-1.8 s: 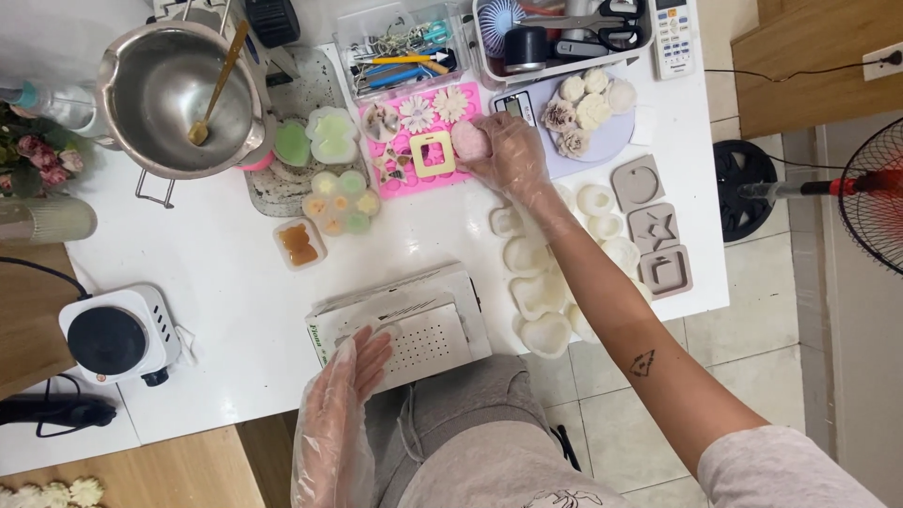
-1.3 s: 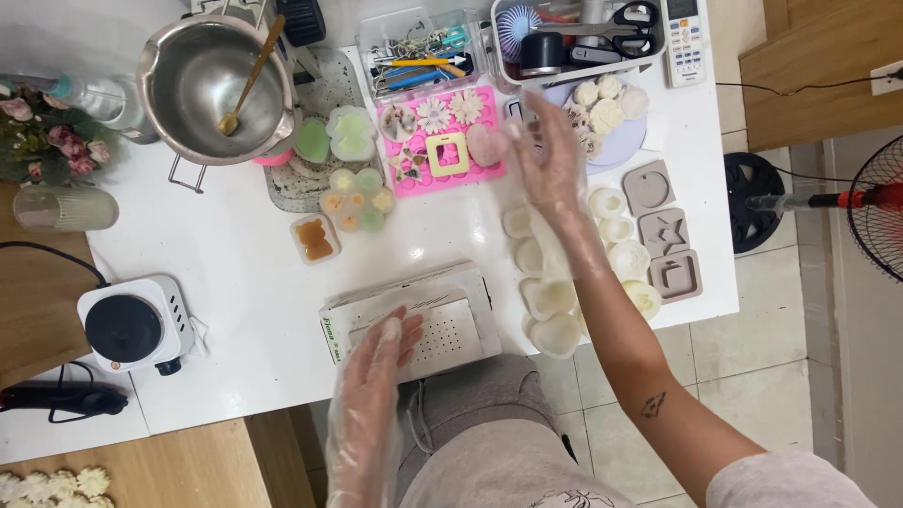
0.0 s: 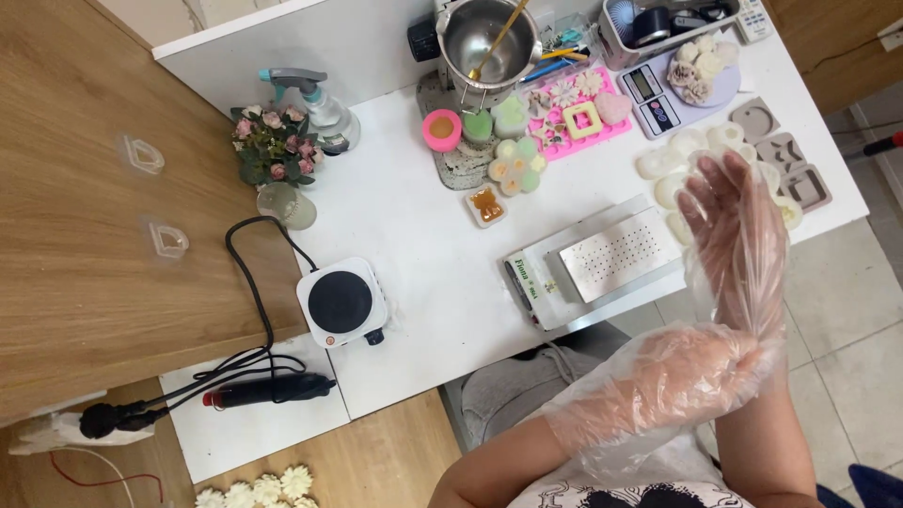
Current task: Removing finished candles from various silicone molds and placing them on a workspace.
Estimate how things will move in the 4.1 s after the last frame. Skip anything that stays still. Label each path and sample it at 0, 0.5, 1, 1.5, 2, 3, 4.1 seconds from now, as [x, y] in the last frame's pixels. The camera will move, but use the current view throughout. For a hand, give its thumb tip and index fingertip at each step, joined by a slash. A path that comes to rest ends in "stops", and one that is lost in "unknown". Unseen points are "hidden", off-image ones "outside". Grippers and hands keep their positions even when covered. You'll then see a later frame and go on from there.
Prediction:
green leaf-shaped candle: [478, 126] [478, 126] [478, 126] [478, 126] [478, 126] [478, 126] [459, 127]
flat white box with green lettering: [586, 268] [586, 268] [569, 275] stops
left hand: [761, 360]/[734, 363] [689, 371]/[671, 378] [542, 331]/[497, 275] [526, 254]/[494, 237] [453, 179]/[436, 140] [453, 171]/[431, 127] [443, 196]/[402, 159]
right hand: [760, 180]/[729, 159] [815, 195]/[784, 189] [658, 235]/[665, 233] [647, 217]/[653, 202] [654, 199]/[663, 179] [478, 171]/[483, 153] [459, 141]/[446, 103]

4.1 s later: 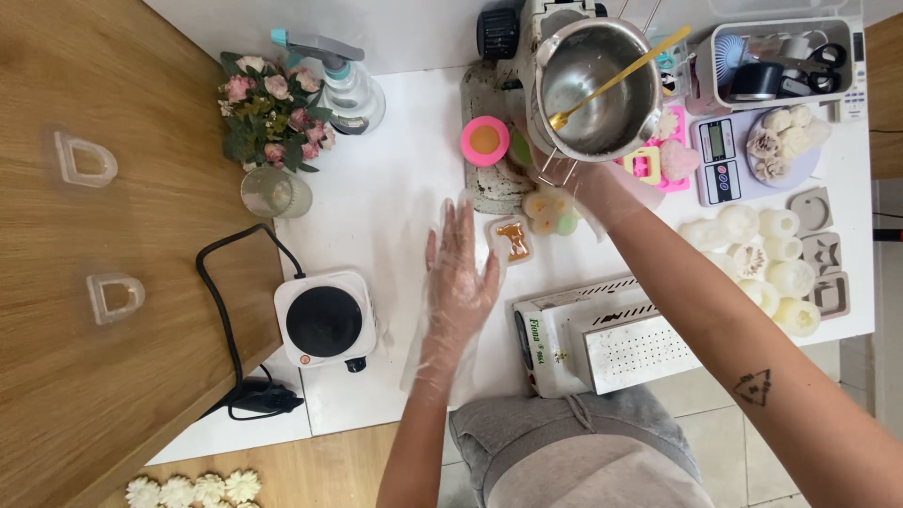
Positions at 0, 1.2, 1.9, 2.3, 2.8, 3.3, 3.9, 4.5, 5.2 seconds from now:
green leaf-shaped candle: [519, 148] [644, 459] [688, 413] [690, 393] [722, 406] [716, 372] [684, 348] [721, 369] [677, 316]
round translucent silicone leaf mold: [519, 152] [647, 454] [688, 414] [691, 391] [724, 406] [719, 370] [688, 351] [725, 370] [678, 320]
left hand: [493, 253]/[458, 198] [678, 495]/[667, 458] [686, 423]/[646, 377] [696, 397]/[663, 357] [747, 387]/[724, 377] [732, 377]/[668, 330] [677, 329]/[657, 289] [774, 362]/[722, 322] [707, 322]/[667, 298]
right hand: [517, 169]/[517, 120] [703, 470]/[683, 424] [767, 421]/[724, 403] [767, 387]/[718, 379] [828, 380]/[746, 380] [841, 380]/[744, 385] [784, 339]/[711, 363] [803, 355]/[732, 349] [743, 320]/[679, 319]

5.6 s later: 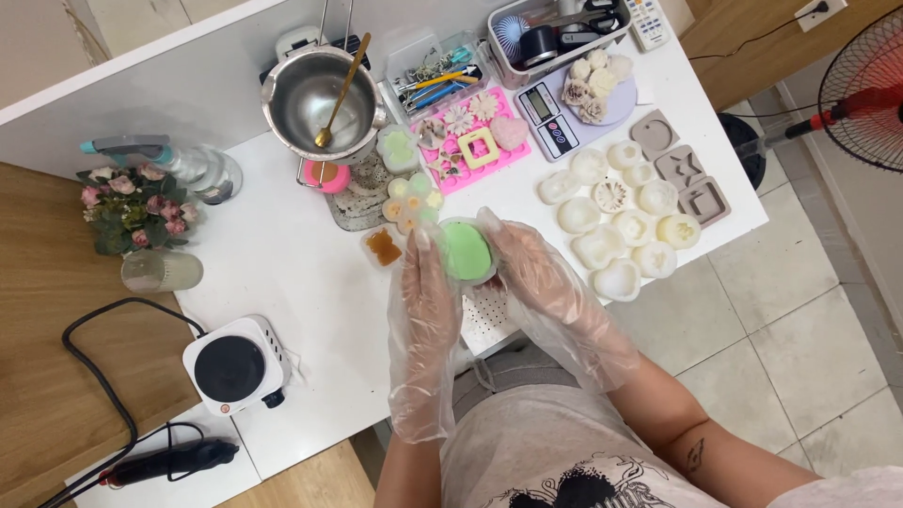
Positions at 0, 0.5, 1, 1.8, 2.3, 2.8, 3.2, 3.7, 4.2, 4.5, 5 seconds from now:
green leaf-shaped candle: [464, 250] [453, 262] [468, 270] [476, 270] [492, 296] [456, 247] [455, 252] [509, 226] [500, 256] [514, 264] [533, 285]
round translucent silicone leaf mold: [464, 253] [455, 263] [470, 274] [477, 270] [491, 264] [446, 245] [434, 241] [438, 249] [439, 256] [434, 259] [447, 249]
left hand: [423, 238]/[430, 227] [397, 242]/[432, 236] [405, 247]/[446, 243] [423, 228]/[460, 236] [468, 269]/[471, 244] [425, 237]/[437, 220] [426, 225]/[426, 217] [425, 225]/[436, 244] [418, 242]/[440, 255] [407, 247]/[431, 245] [419, 259]/[431, 246]
right hand: [485, 230]/[465, 254] [491, 268]/[477, 238] [518, 272]/[499, 243] [519, 268]/[508, 243] [526, 277]/[519, 245] [482, 217]/[466, 200] [464, 296]/[445, 214] [515, 268]/[504, 187] [517, 291]/[489, 210] [518, 306]/[497, 231] [525, 317]/[525, 261]

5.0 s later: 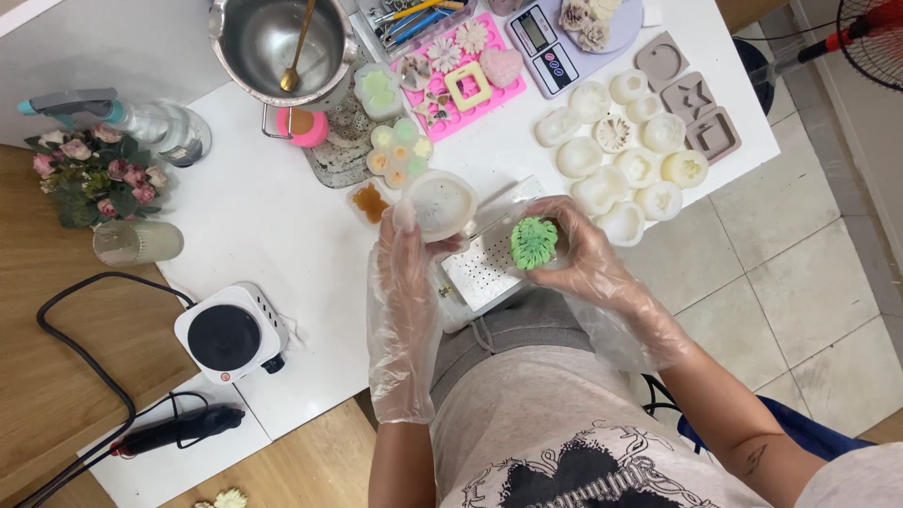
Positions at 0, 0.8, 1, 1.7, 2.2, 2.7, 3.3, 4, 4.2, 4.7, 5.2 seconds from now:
green leaf-shaped candle: [533, 241] [523, 256] [522, 256] [510, 253] stops
round translucent silicone leaf mold: [437, 205] [450, 220] [455, 225] [466, 220] [369, 219] [278, 22] outside outside outside outside [360, 20]
left hand: [405, 217]/[421, 202] [424, 235]/[439, 214] [434, 246]/[443, 218] [435, 247]/[442, 220] [350, 248]/[365, 218] [296, 304]/[317, 265] [183, 29]/outside outside [278, 1]/outside outside [267, 17]/[354, 21]
right hand: [525, 276]/[524, 216] [523, 288]/[512, 229] [522, 291]/[511, 231] [555, 216]/[541, 181] [394, 227]/[384, 197] [299, 9]/outside outside outside outside outside [383, 31]/outside

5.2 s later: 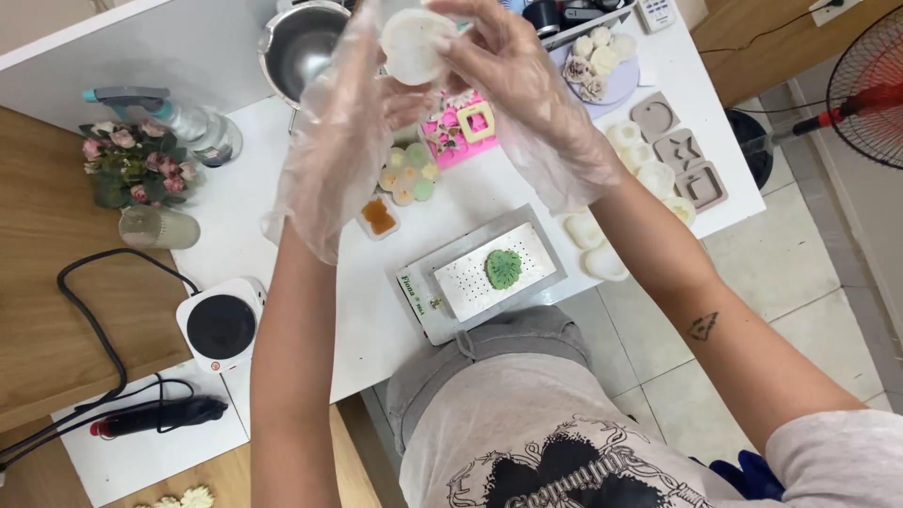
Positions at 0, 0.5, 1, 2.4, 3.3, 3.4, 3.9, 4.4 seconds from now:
round translucent silicone leaf mold: [418, 45] [524, 158] [586, 172] [558, 178] [487, 254] [468, 253] [450, 263] [528, 163]
left hand: [352, 32]/[413, 45] [498, 152]/[506, 129] [572, 163]/[570, 127] [521, 263]/[481, 223] [464, 278]/[459, 243] [449, 282]/[442, 243] [415, 304]/[411, 277] [402, 290]/[395, 273]
right hand: [433, 57]/[434, 25] [524, 211]/[542, 112] [563, 208]/[598, 142] [537, 209]/[578, 151] [477, 300]/[523, 216] [463, 302]/[498, 212] [447, 298]/[446, 230] [528, 185]/[523, 143]

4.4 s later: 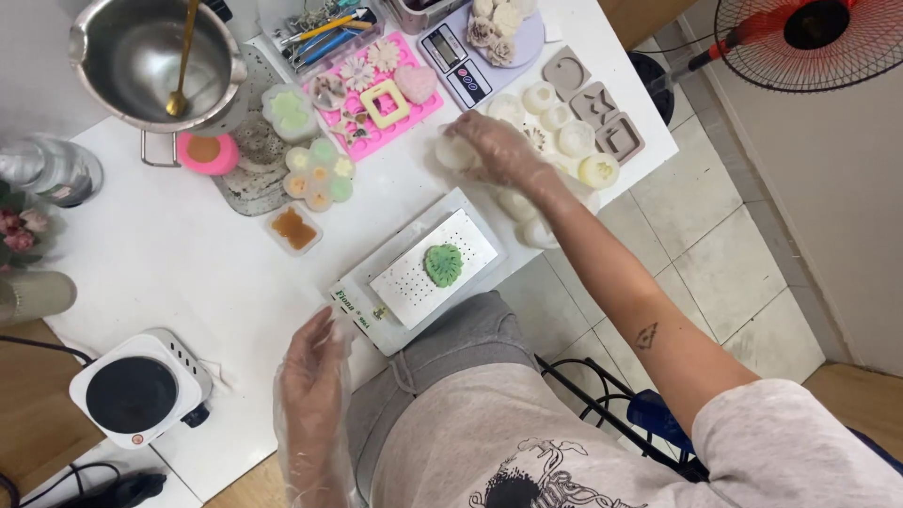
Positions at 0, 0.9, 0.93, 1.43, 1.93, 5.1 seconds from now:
green leaf-shaped candle: [443, 264] [443, 264] [443, 264] [443, 264] [443, 264] [453, 85]
flat white box with green lettering: [418, 272] [418, 272] [421, 273] [402, 280] [404, 299] [404, 299]
left hand: [344, 327]/[334, 306] [344, 315]/[344, 322] [341, 314]/[342, 323] [313, 301]/[325, 306] [288, 320]/[313, 345] unknown
right hand: [461, 171]/[446, 127] [485, 186]/[489, 181] [482, 196]/[488, 190] [472, 206]/[456, 221] [417, 240]/[430, 200] [473, 76]/[472, 27]

